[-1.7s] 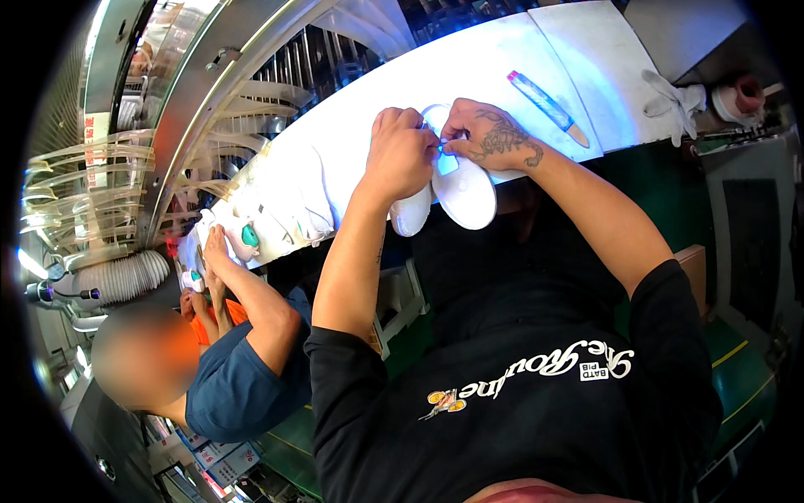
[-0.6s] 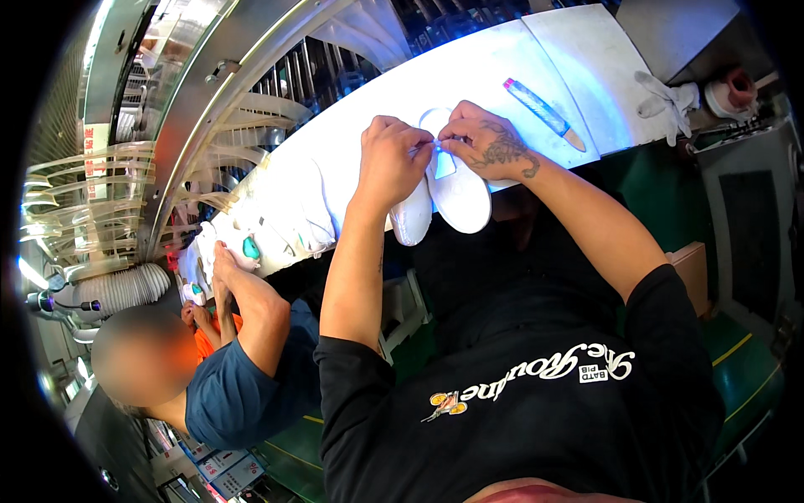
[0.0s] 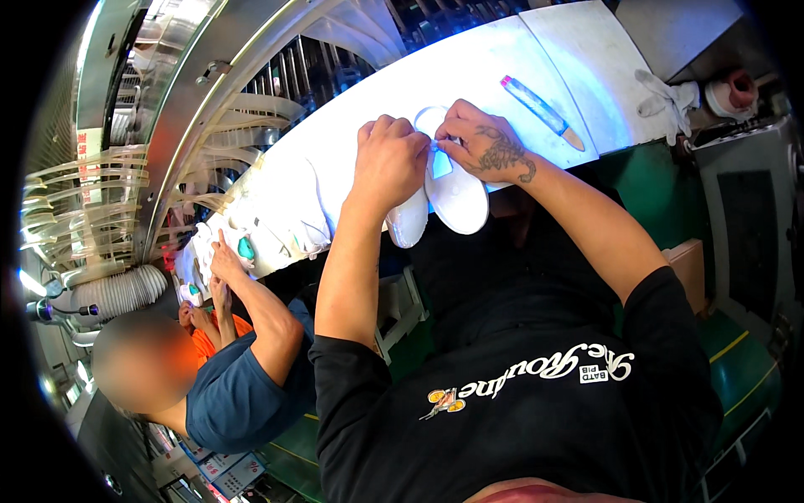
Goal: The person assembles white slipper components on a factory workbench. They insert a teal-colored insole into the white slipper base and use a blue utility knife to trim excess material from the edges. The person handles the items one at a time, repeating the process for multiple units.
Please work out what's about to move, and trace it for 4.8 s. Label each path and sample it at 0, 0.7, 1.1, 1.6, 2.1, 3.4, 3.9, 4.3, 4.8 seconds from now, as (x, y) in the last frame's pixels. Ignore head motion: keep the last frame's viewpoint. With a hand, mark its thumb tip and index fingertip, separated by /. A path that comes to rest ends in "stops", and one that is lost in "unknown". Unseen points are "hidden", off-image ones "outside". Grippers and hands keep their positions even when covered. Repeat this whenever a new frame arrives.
white shoe upper on teal last: (407, 215) (407, 215) (407, 215) (397, 179) (469, 203) (507, 213) (487, 201) stops
white shoe sole: (454, 185) (454, 185) (454, 185) (452, 177) (491, 272) (531, 271) (510, 260) (514, 248) (518, 247)
left hand: (420, 149)/(425, 143) (420, 149)/(425, 149) (427, 151)/(425, 142) (414, 226)/(389, 214) (471, 271)/(451, 217) (509, 275)/(475, 264) (521, 269)/(491, 246) (516, 254)/(472, 248) (520, 257)/(479, 244)
right hand: (443, 145)/(442, 139) (443, 151)/(442, 146) (442, 148)/(440, 136) (482, 242)/(477, 225) (505, 270)/(503, 245) (523, 268)/(543, 226) (513, 263)/(505, 226) (514, 270)/(516, 219) (523, 269)/(527, 215)

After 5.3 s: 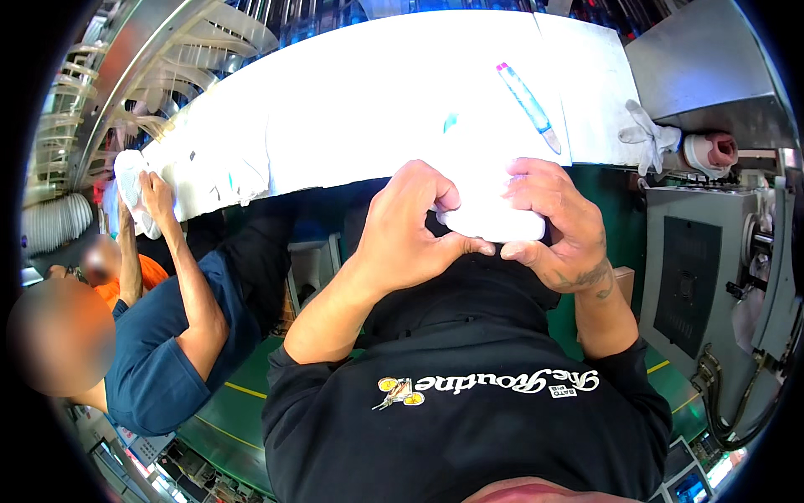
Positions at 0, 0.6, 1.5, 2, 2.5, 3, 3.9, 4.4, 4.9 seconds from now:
white shoe upper on teal last: (477, 170) (476, 161) (511, 173) (500, 187) (496, 184) (448, 161) (459, 169) (420, 158) (407, 153)
white shoe sole: (498, 226) (506, 206) (534, 213) (524, 223) (515, 220) (454, 207) (445, 253) (424, 209) (399, 214)
left hand: (484, 244)/(447, 207) (472, 211)/(452, 196) (507, 209)/(537, 157) (494, 215)/(493, 136) (487, 213)/(478, 127) (441, 208)/(453, 169) (462, 258)/(462, 226) (391, 206)/(388, 180) (420, 231)/(392, 185)
right hand: (497, 256)/(511, 200) (499, 212)/(511, 181) (517, 233)/(536, 160) (529, 246)/(526, 168) (539, 221)/(518, 166) (438, 223)/(465, 169) (457, 259)/(484, 237) (405, 234)/(419, 210) (412, 220)/(426, 180)

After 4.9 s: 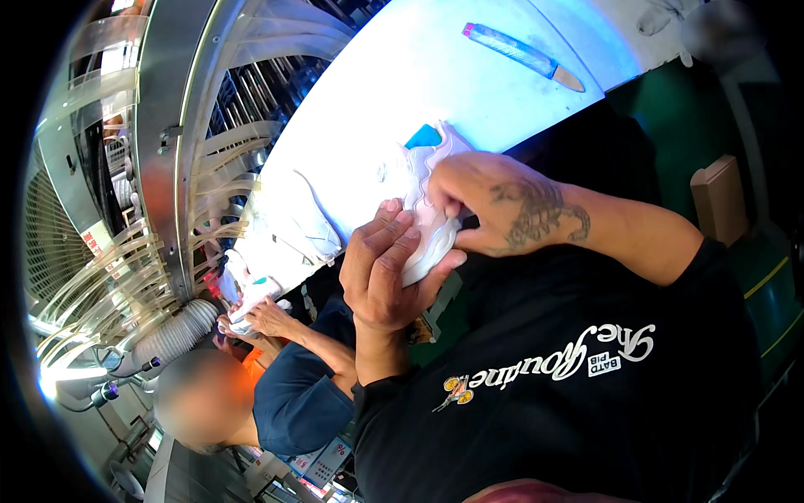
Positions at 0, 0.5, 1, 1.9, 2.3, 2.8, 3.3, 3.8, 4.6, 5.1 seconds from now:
white shoe upper on teal last: (417, 186) (400, 175) (384, 169) (409, 178) (409, 167) (395, 166) (384, 163) (375, 159) (362, 147) (436, 179)
white shoe sole: (436, 245) (411, 214) (403, 203) (424, 242) (421, 230) (406, 218) (408, 205) (386, 200) (389, 181) (463, 210)
left hand: (463, 251)/(411, 230) (404, 225)/(353, 206) (408, 217)/(351, 190) (445, 247)/(372, 213) (446, 232)/(374, 203) (426, 221)/(352, 199) (382, 191)/(328, 190) (403, 204)/(330, 179) (374, 158)/(321, 162) (406, 181)/(391, 133)
right hand: (456, 240)/(447, 201) (436, 223)/(429, 198) (425, 210)/(418, 180) (435, 250)/(446, 216) (429, 239)/(448, 203) (419, 224)/(430, 184) (417, 220)/(411, 184) (407, 199)/(410, 179) (412, 172)/(413, 136) (413, 144)/(416, 128)

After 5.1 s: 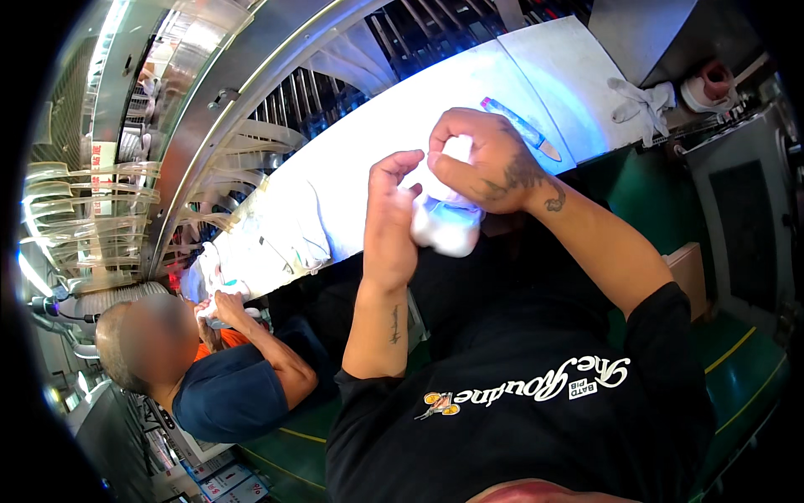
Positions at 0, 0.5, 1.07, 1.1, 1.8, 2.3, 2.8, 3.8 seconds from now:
white shoe upper on teal last: (442, 199) (440, 186) (428, 218) (429, 216) (442, 247) (449, 236) (447, 228) (451, 229)
white shoe sole: (457, 226) (468, 216) (449, 229) (450, 228) (457, 275) (466, 275) (456, 256) (453, 247)
left hand: (420, 193)/(415, 160) (437, 255)/(453, 212) (436, 256)/(420, 215) (442, 258)/(417, 215) (467, 284)/(434, 253) (469, 268)/(441, 241) (468, 278)/(440, 243) (467, 260)/(431, 220)
right hand: (434, 166)/(437, 157) (416, 134)/(418, 136) (382, 165)/(391, 150) (383, 164)/(390, 147) (461, 291)/(450, 245) (461, 273)/(463, 231) (459, 272)/(461, 231) (459, 262)/(451, 209)

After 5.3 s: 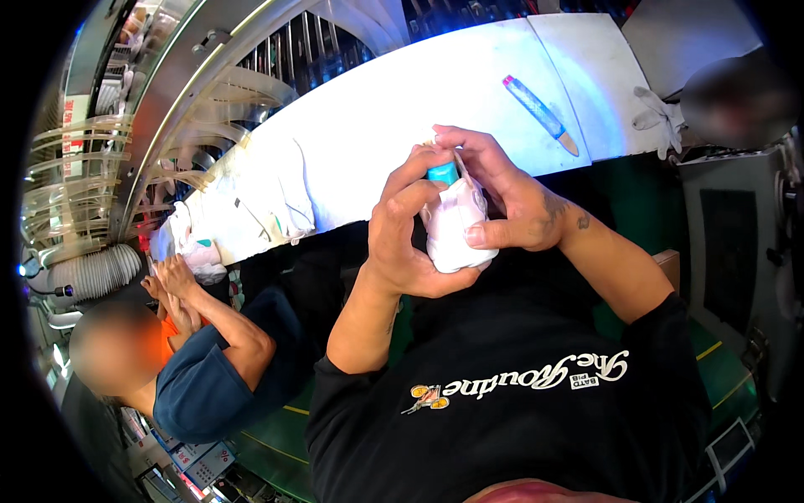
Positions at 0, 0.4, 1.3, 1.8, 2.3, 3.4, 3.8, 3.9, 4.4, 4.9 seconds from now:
white shoe upper on teal last: (455, 211) (432, 216) (392, 227) (387, 223) (431, 196) (418, 192) (432, 197) (433, 197) (440, 208) (425, 199)
white shoe sole: (467, 258) (448, 262) (418, 253) (412, 250) (465, 205) (436, 236) (448, 251) (446, 248) (460, 254) (447, 236)
blue utility knife: (541, 114) (541, 114) (541, 114) (541, 114) (530, 110) (480, 185) (488, 206) (484, 198) (497, 197) (489, 160)
left hand: (478, 252)/(447, 190) (454, 259)/(410, 187) (422, 265)/(384, 206) (415, 262)/(377, 208) (435, 253)/(421, 191) (435, 245)/(410, 177) (450, 249)/(429, 180) (453, 251)/(435, 185) (462, 254)/(458, 208) (438, 248)/(431, 196)
right hand: (473, 249)/(439, 137) (467, 242)/(456, 144) (423, 247)/(420, 205) (421, 243)/(421, 206) (511, 107)/(528, 89) (502, 103)/(509, 137) (519, 118)/(526, 154) (514, 122)/(521, 158) (513, 123)/(522, 158) (485, 86)/(494, 120)

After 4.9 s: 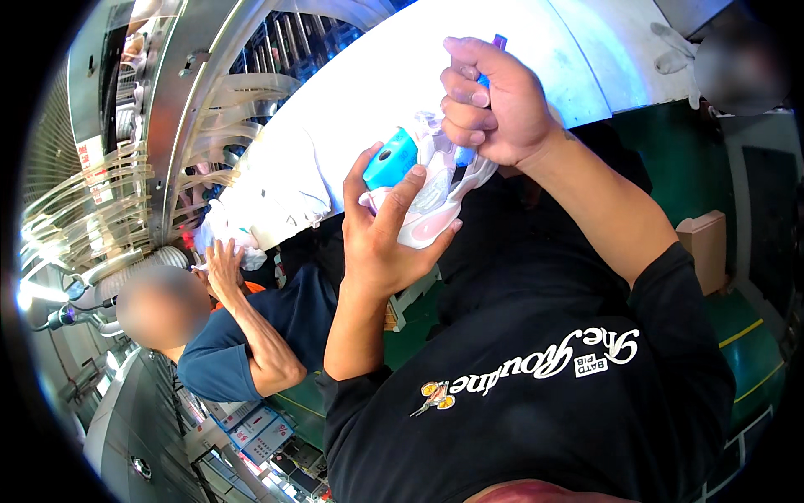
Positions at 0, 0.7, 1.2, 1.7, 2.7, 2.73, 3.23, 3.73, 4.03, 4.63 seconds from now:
white shoe upper on teal last: (421, 174) (413, 168) (409, 169) (415, 168) (399, 137) (398, 138) (407, 134) stops
white shoe sole: (448, 210) (441, 206) (440, 205) (444, 209) (432, 160) (432, 161) (433, 170) (431, 171) (430, 176) (430, 162)
blue utility knife: (474, 126) (477, 123) (463, 118) (458, 121) (474, 92) (472, 92) (488, 119) (484, 127) (491, 128) (451, 135)
left hand: (444, 222)/(422, 170) (442, 214)/(406, 165) (446, 210)/(409, 158) (450, 212)/(424, 154) (421, 179)/(377, 121) (422, 177)/(376, 119) (434, 178)/(380, 113) (437, 174)/(390, 109) (440, 176)/(401, 122) (420, 173)/(403, 121)
right hand: (455, 45)/(475, 80) (472, 41)/(490, 83) (445, 33)/(470, 70) (441, 34)/(472, 77) (479, 16)/(490, 51) (477, 18)/(489, 52) (504, 55)/(520, 90) (505, 62)/(520, 93) (517, 67)/(524, 96) (421, 172)/(422, 83)

